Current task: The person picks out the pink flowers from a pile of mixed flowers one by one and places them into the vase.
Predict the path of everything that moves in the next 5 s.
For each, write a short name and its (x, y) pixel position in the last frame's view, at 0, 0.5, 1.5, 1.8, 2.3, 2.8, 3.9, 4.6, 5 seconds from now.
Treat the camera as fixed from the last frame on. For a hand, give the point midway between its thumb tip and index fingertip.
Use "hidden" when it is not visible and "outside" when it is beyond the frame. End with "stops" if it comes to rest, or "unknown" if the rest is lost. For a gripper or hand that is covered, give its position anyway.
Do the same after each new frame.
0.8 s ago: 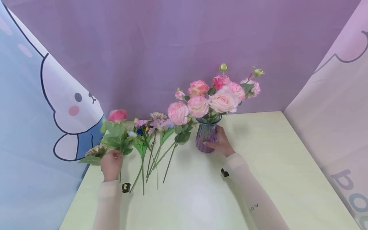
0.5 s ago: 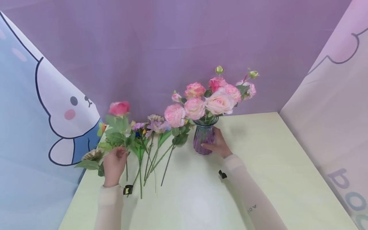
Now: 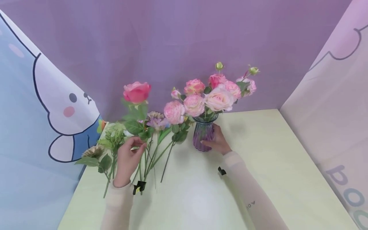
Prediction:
deep pink rose with leafy stem: (136, 107) (164, 104) (211, 90) (219, 91) (222, 102) (217, 99) (198, 84) (202, 99) (206, 113)
left hand: (144, 143) (170, 140) (202, 114) (203, 114) (207, 114) (203, 115) (198, 109) (199, 114) (198, 117)

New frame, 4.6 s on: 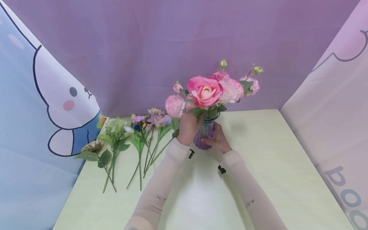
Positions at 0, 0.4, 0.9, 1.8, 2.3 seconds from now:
deep pink rose with leafy stem: (205, 97) (209, 111) (218, 123) (214, 114) (214, 114)

